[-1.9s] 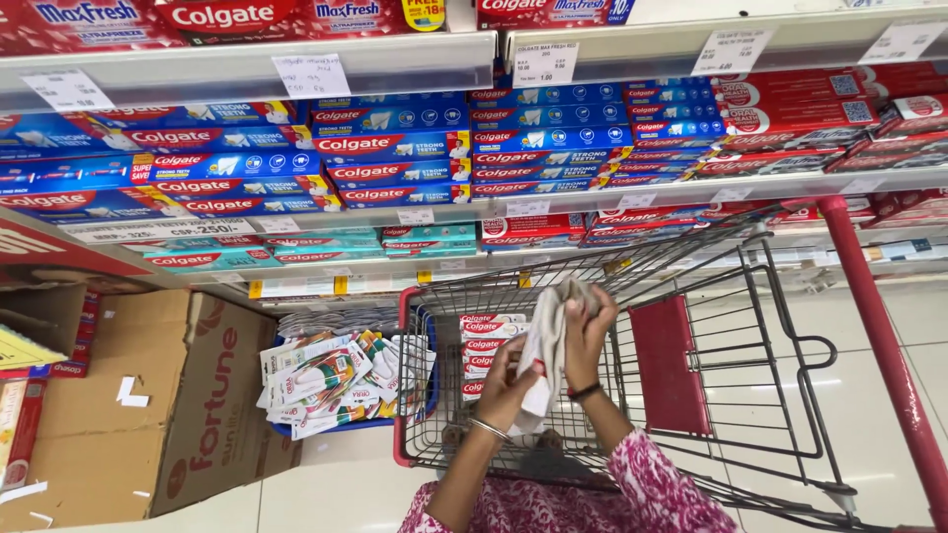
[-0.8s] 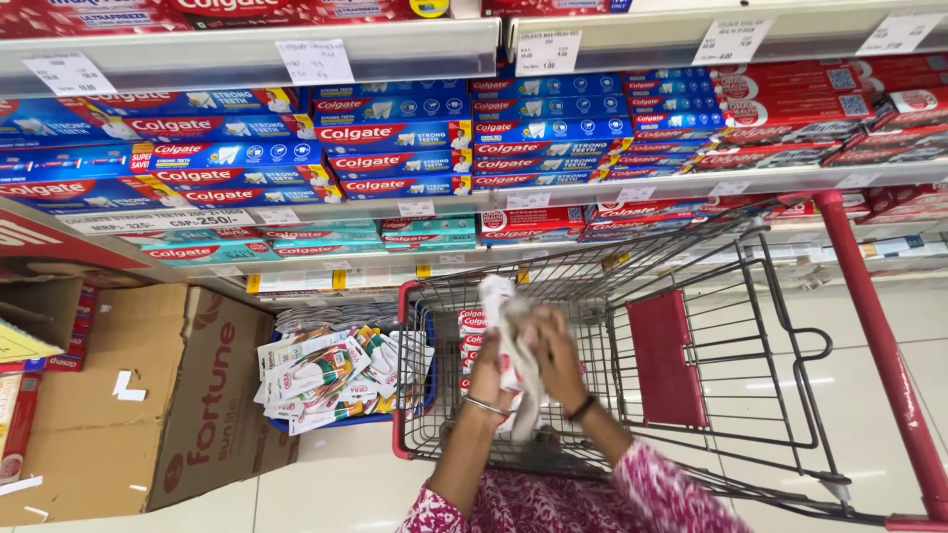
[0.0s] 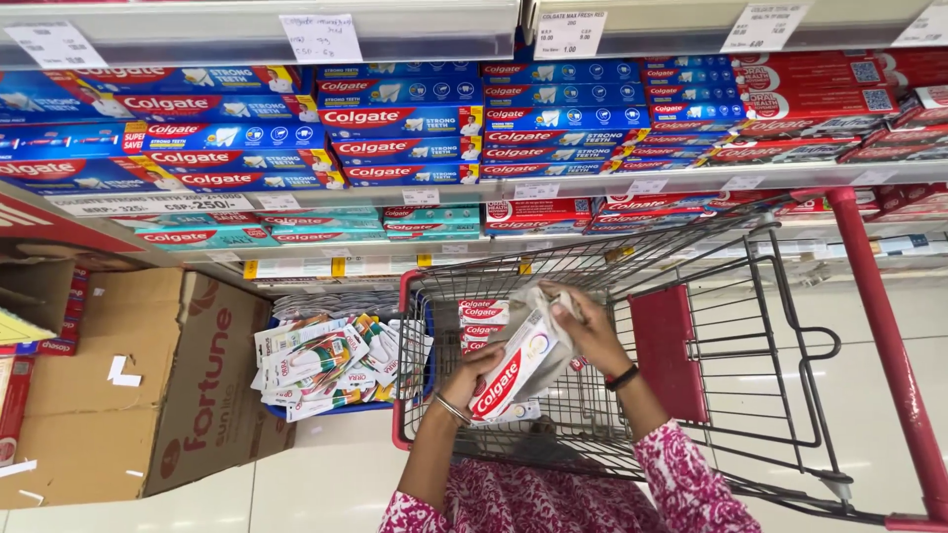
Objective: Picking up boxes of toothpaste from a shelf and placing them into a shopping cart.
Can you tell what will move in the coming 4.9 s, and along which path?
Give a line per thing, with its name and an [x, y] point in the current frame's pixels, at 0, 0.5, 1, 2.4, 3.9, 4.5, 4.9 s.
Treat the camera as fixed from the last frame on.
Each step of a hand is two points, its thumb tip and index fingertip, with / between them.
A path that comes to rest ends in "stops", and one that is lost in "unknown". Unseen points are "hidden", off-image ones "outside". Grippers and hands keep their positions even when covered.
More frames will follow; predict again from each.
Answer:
white and red Colgate Total toothpaste box: [514, 370] [473, 352] [468, 344] [888, 16] outside outside outside
grey wiping cloth: [554, 329] [539, 356] [537, 340] [570, 392] [570, 392] [570, 392] hidden
left hand: [502, 355]/[516, 345] [458, 344]/[466, 345] [447, 355]/[445, 350] [655, 90]/[652, 36] [675, 97]/[685, 22] [735, 64]/outside [806, 52]/outside
right hand: [552, 312]/[541, 289] [538, 317]/[559, 309] [499, 359]/[512, 330] [911, 28]/outside outside outside outside

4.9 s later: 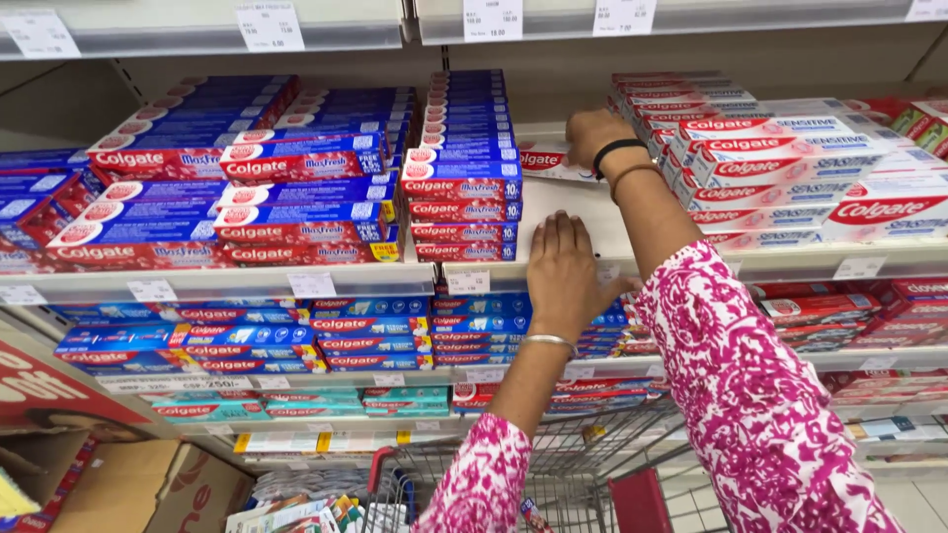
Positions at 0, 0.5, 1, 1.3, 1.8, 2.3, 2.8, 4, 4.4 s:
white and red Colgate Total toothpaste box: [566, 161] [559, 143] [553, 134] [551, 133] [557, 138] stops
left hand: [639, 283]/[570, 215] [614, 249]/[569, 219] [606, 255]/[567, 218] [606, 256]/[568, 218] [565, 291]/[565, 258] [504, 204]/[483, 150] [510, 204]/[491, 157] [497, 203]/[475, 156] [495, 202]/[473, 154]
right hand: [567, 162]/[575, 139] [565, 149]/[560, 127] [561, 140]/[553, 118] [562, 139]/[553, 118] [541, 120]/[520, 131] [542, 130]/[489, 141] [528, 133]/[483, 145] [508, 136]/[472, 142] [518, 146]/[474, 154]

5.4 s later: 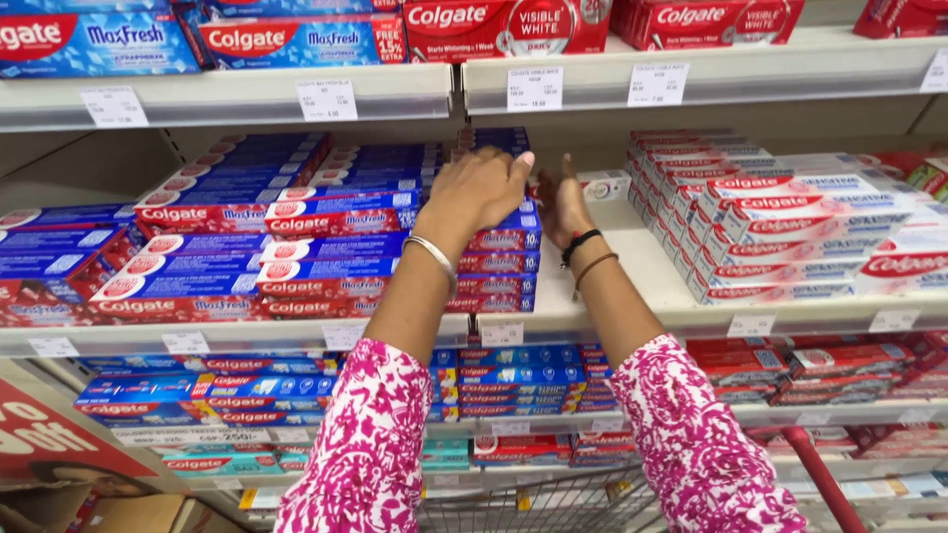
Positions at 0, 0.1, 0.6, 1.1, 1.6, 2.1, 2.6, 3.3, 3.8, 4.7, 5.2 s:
stack of small blue and red Colgate MaxFresh boxes: [492, 237] [491, 237] [496, 244] [491, 247] [495, 252] [497, 260] [500, 276] [501, 279] [500, 273] [493, 267] [490, 271]
left hand: [524, 152]/[506, 164] [526, 155]/[513, 162] [517, 197]/[497, 180] [516, 197]/[502, 181] [525, 180]/[504, 185] [514, 178]/[498, 161] [507, 188]/[491, 161] stops
right hand: [571, 155]/[535, 170] [559, 151]/[522, 156] [536, 161]/[508, 167] [530, 173]/[507, 180] [563, 156]/[550, 165] [539, 124]/[530, 126] [527, 127]/[514, 139] [516, 132]/[506, 148] [522, 129]/[509, 144] [532, 160]/[530, 182] [541, 147]/[539, 174]

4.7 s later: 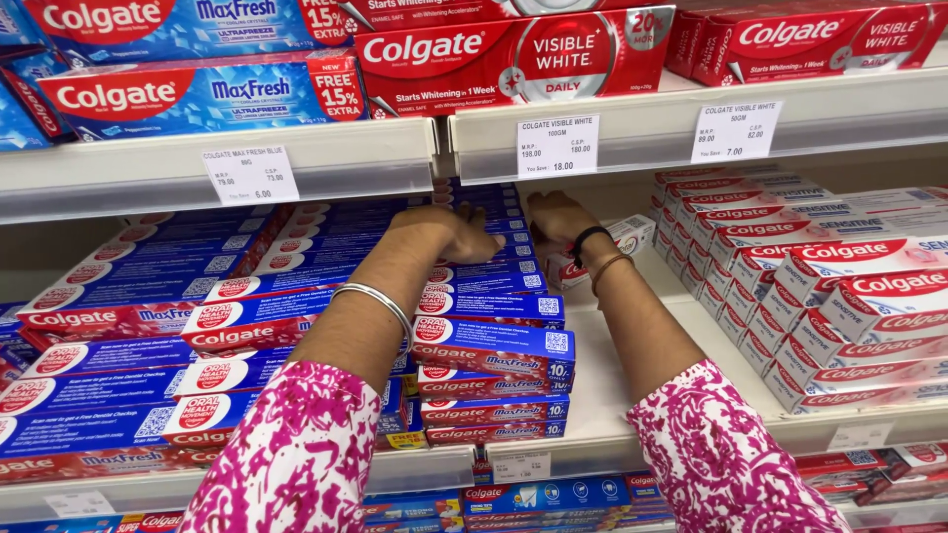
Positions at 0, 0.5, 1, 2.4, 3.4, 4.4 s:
stack of small blue and red Colgate MaxFresh boxes: [492, 329] [489, 333] [492, 330] [481, 403] [493, 421] [495, 377]
left hand: [502, 240]/[480, 209] [499, 242]/[477, 209] [501, 239]/[477, 207] [448, 374]/[415, 292] [457, 385]/[438, 325] [376, 421]/[362, 369]
right hand: [533, 201]/[531, 226] [542, 183]/[541, 214] [529, 181]/[502, 215] [548, 381]/[561, 291] [574, 364]/[574, 297] [589, 358]/[552, 320]

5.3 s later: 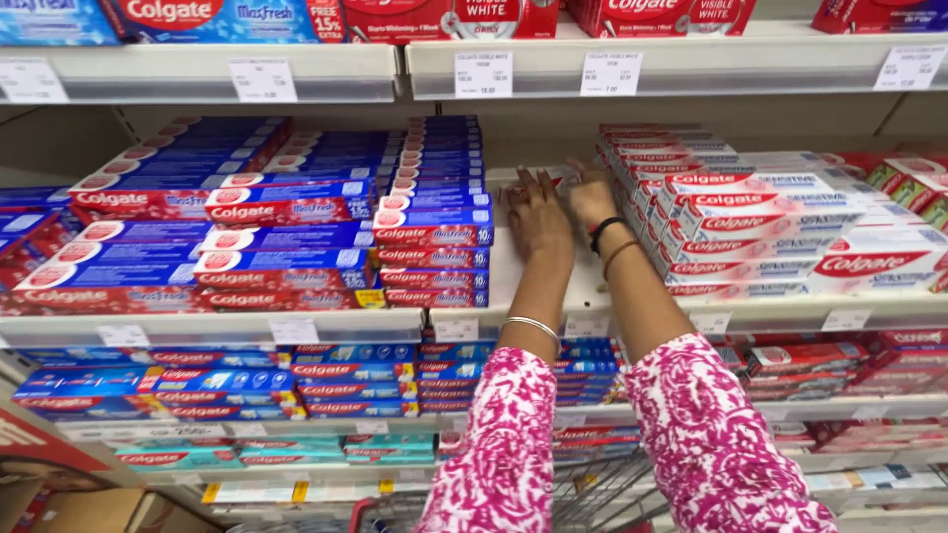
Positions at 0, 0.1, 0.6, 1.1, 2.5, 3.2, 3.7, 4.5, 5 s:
left hand: [554, 209]/[535, 168] [555, 215]/[535, 175] [529, 206]/[516, 169] [528, 206]/[513, 165] outside outside outside outside outside
right hand: [579, 182]/[569, 153] [569, 184]/[566, 159] [574, 213]/[556, 168] [575, 206]/[559, 165] outside outside outside outside outside

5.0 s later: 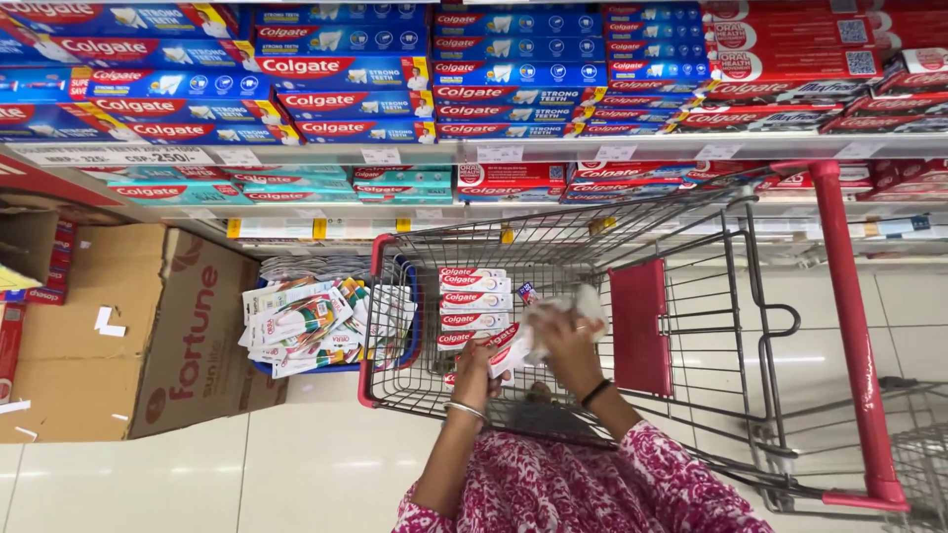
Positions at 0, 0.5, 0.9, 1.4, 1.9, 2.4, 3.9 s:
grey wiping cloth: [563, 317] [556, 350] [545, 324] [521, 326] [495, 366] [546, 341] [455, 326]
white and red Colgate Total toothpaste box: [507, 349] [513, 374] [514, 361] [508, 352] [485, 316] [501, 339] [398, 321]
left hand: [491, 344]/[497, 343] [493, 368]/[494, 358] [513, 352]/[520, 335] [490, 340]/[505, 330] [475, 325]/[496, 322] [478, 343]/[495, 327] [412, 331]/[414, 329]
right hand: [539, 353]/[531, 318] [542, 358]/[536, 322] [547, 330]/[545, 292] [510, 353]/[501, 320] [505, 390]/[487, 337] [564, 324]/[564, 302] [454, 328]/[448, 301]

